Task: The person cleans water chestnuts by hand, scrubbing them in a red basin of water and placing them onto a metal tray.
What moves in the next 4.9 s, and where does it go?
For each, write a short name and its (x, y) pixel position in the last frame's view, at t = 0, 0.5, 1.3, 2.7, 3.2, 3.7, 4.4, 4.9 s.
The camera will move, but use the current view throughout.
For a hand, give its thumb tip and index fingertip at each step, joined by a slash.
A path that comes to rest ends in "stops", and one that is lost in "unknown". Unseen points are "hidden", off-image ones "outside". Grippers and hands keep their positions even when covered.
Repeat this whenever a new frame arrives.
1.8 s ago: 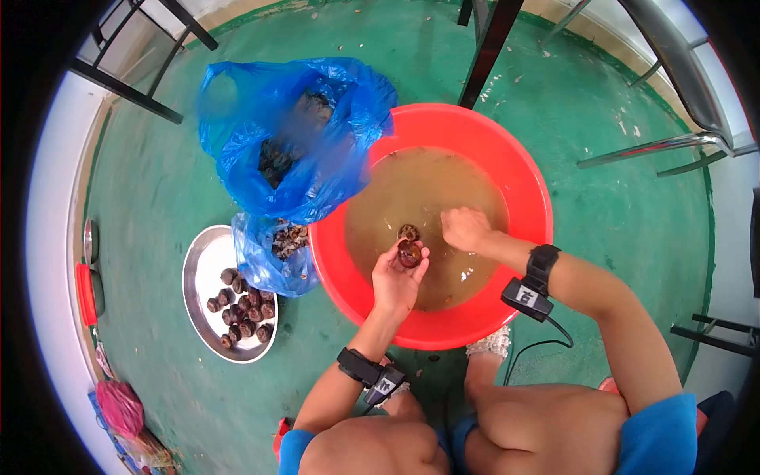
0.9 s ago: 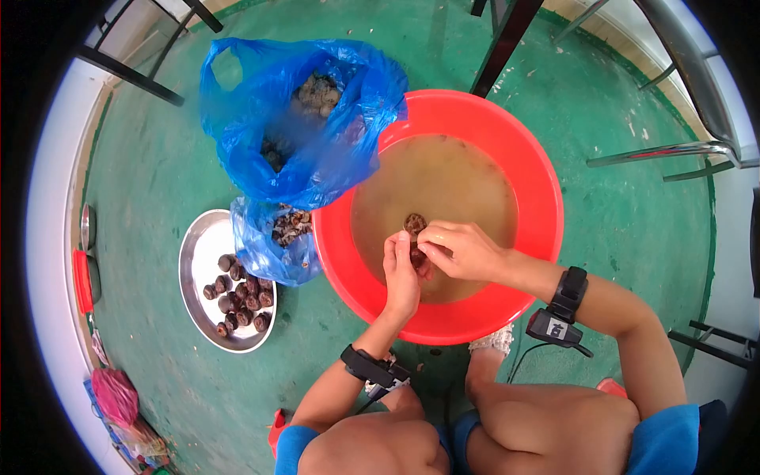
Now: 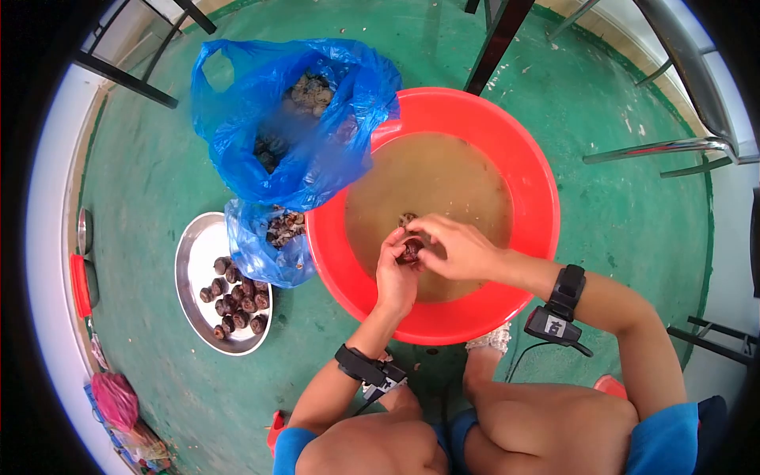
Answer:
dark brown water chestnut: (411, 251) (419, 244) (408, 247) (425, 242) (419, 242) (416, 250) (437, 243) (263, 240)
left hand: (397, 243)/(401, 229) (396, 232)/(425, 233) (386, 232)/(423, 238) (440, 255)/(422, 223) (429, 252)/(411, 226) (412, 242)/(423, 247) (423, 256)/(411, 228) (279, 228)/(269, 221)
right hand: (425, 251)/(422, 230) (429, 257)/(421, 236) (454, 221)/(458, 218) (444, 217)/(449, 227) (471, 209)/(478, 205) (453, 240)/(456, 238) (434, 229)/(450, 247) (458, 222)/(448, 193)

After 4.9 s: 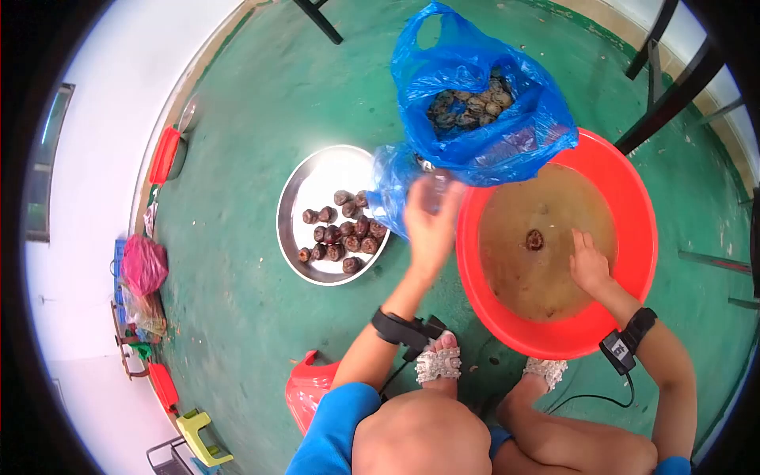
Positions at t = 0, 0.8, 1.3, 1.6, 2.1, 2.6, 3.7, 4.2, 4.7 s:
dark brown water chestnut: (534, 240) (553, 257) (532, 260) (522, 261) (522, 257) (521, 256) hidden (533, 248) (529, 253)
left hand: (461, 187)/(447, 177) (532, 223)/(524, 208) (527, 230)/(545, 247) (525, 242)/(528, 251) (516, 239)/(520, 247) (513, 237)/(519, 244) (520, 231)/(530, 247) (519, 226)/(526, 256) (529, 239)/(535, 261)
right hand: (574, 257)/(577, 229) (547, 268)/(553, 267) (532, 257)/(529, 251) (545, 255)/(550, 247) (543, 277)/(546, 262) (528, 268)/(527, 232) (529, 257)/(532, 255) (529, 258)/(536, 252) (535, 254)/(533, 259)

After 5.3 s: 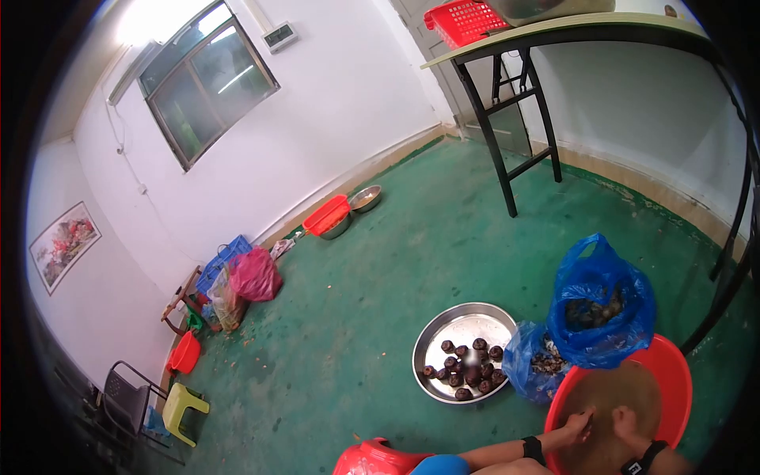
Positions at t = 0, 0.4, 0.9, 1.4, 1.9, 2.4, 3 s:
dark brown water chestnut: (589, 425) (594, 422) (600, 419) (606, 414) (609, 413) (605, 408) (599, 405)
left hand: (594, 408)/(592, 420) (592, 422)/(597, 424) (600, 402)/(611, 410) (604, 405)/(610, 413) (606, 405)/(612, 410) (601, 403)/(607, 403) (594, 400)/(603, 405)
right hand: (616, 412)/(617, 416) (595, 425)/(597, 422) (603, 415)/(603, 409) (615, 410)/(614, 412) stops

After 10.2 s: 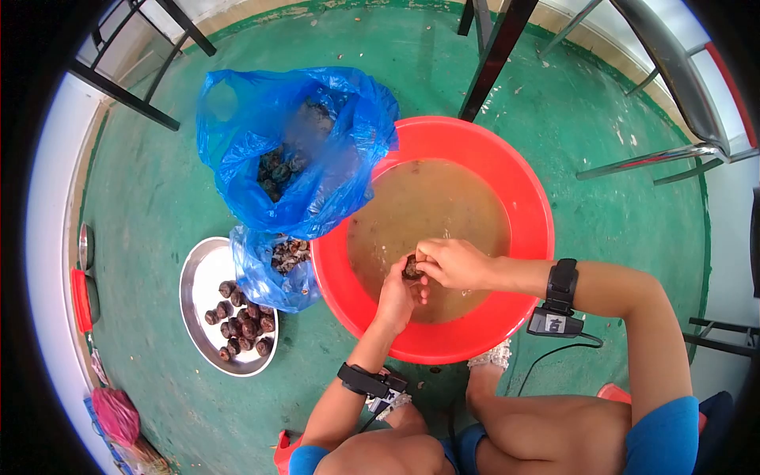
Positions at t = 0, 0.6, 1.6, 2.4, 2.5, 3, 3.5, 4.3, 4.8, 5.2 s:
dark brown water chestnut: (412, 268) (418, 275) (403, 273) (404, 274) (405, 274) (395, 281) (401, 275) (411, 272) (405, 283) (400, 277)
left hand: (403, 258)/(422, 266) (405, 253)/(429, 265) (390, 249)/(406, 274) (395, 269)/(412, 270) (396, 270)/(412, 271) (388, 277)/(398, 275) (393, 271)/(408, 268) (402, 253)/(423, 266) (398, 269)/(411, 273) (394, 271)/(408, 272)
right hand: (423, 266)/(427, 262) (420, 261)/(423, 267) (404, 262)/(406, 267) (406, 255)/(409, 265) (408, 247)/(419, 256) (440, 266)/(426, 248) (404, 283)/(398, 258) (413, 250)/(417, 262) (408, 260)/(406, 270) (447, 253)/(448, 254)

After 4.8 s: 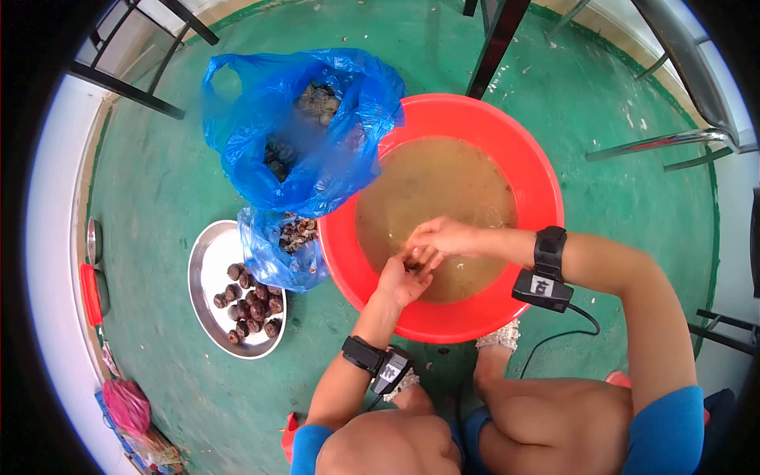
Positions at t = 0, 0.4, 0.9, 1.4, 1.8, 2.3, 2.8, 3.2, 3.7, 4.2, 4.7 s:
dark brown water chestnut: (413, 261) (408, 255) (418, 243) (418, 248) (410, 256) (411, 254) (420, 247) (426, 242) (414, 247) (416, 249) (411, 257)
left hand: (406, 247)/(419, 251) (402, 248)/(416, 250) (407, 228)/(430, 236) (402, 227)/(426, 232) (401, 244)/(416, 250) (404, 243)/(420, 246) (407, 231)/(429, 238) (411, 229)/(433, 236) (404, 233)/(421, 239) (408, 237)/(422, 244) (405, 241)/(420, 249)
right hand: (416, 237)/(414, 247) (455, 231)/(457, 232) (411, 256)/(417, 242) (413, 234)/(418, 239) (462, 212)/(470, 223) (472, 218)/(479, 216) (418, 252)/(416, 220) (416, 242)/(422, 240) (465, 214)/(472, 217) (434, 231)/(431, 219) (421, 242)/(419, 242)

